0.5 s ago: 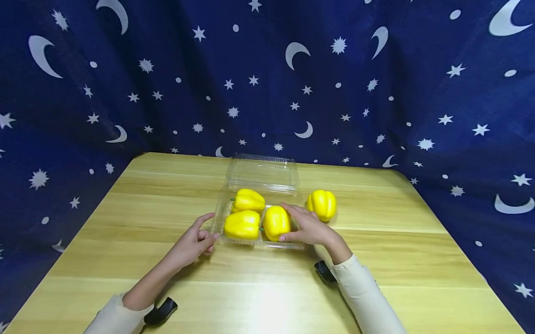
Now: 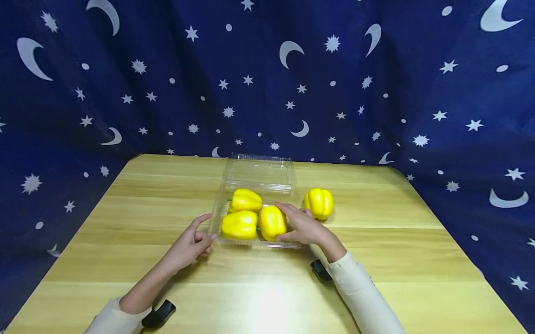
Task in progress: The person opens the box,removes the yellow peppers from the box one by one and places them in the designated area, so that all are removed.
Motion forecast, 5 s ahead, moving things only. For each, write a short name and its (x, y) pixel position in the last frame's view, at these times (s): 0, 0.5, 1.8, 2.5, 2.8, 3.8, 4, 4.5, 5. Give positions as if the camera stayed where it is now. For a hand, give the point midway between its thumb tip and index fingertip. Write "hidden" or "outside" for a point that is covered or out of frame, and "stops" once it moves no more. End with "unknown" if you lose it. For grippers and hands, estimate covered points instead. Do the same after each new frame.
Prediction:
yellow bell pepper: (272, 223) (272, 221) (322, 186) (342, 188) (351, 190) (352, 198) (351, 201) stops
right hand: (280, 222) (280, 221) (333, 187) (356, 188) (365, 190) (365, 199) (364, 200) stops

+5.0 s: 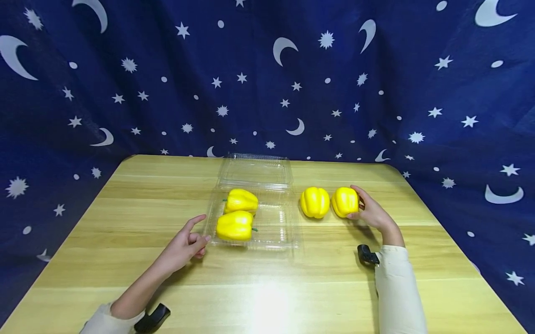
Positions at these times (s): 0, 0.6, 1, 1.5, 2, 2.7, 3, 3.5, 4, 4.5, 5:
right hand: (358, 202) (360, 201) (362, 198) (360, 197) (362, 196) (351, 192) (333, 189) (292, 186) (268, 191) unknown

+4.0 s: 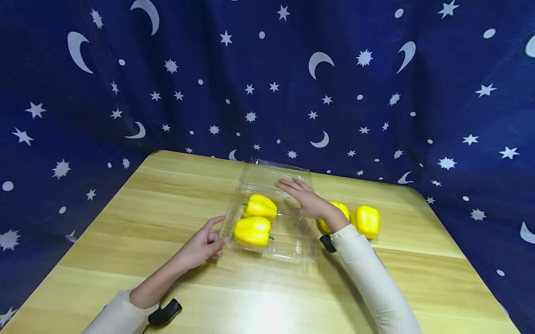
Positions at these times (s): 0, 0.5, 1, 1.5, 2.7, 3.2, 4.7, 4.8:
yellow bell pepper: (261, 208) (261, 208) (261, 208) (261, 209) (265, 212) (269, 205) (325, 220) (332, 226)

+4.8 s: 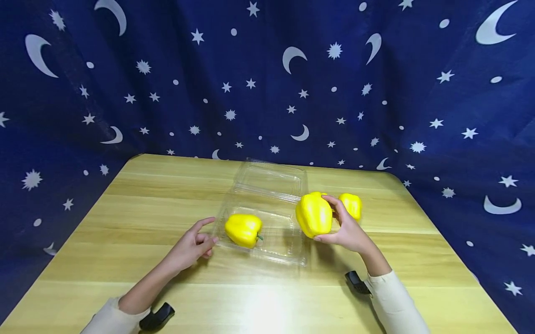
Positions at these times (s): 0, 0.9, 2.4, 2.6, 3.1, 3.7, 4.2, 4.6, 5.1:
yellow bell pepper: (314, 215) (324, 237) (326, 239) (324, 240) (323, 244) (321, 248) stops
right hand: (325, 218) (333, 239) (333, 240) (334, 240) (335, 241) (340, 240) (329, 226) (306, 214) (282, 213)

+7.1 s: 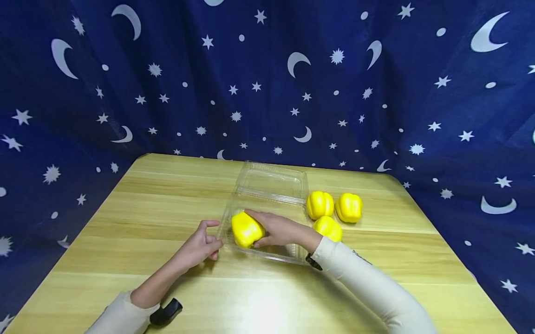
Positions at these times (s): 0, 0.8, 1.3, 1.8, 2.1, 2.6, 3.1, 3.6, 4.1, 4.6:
yellow bell pepper: (247, 229) (237, 229) (241, 227) (258, 217) (267, 213) (291, 209) (317, 204) (352, 212) (361, 225) (358, 232)
left hand: (225, 234) (214, 236) stops
right hand: (254, 230) (245, 230) (247, 228) (264, 219) (274, 216) (298, 212) (326, 208) (361, 216) (372, 227) (368, 234)

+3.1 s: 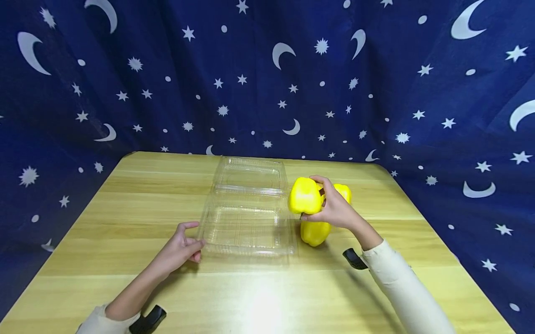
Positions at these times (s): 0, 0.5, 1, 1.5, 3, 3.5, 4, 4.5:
yellow bell pepper: (305, 197) (339, 203) (349, 215) (346, 222) (344, 226) stops
right hand: (314, 200) (348, 206) (359, 217) (356, 223) stops

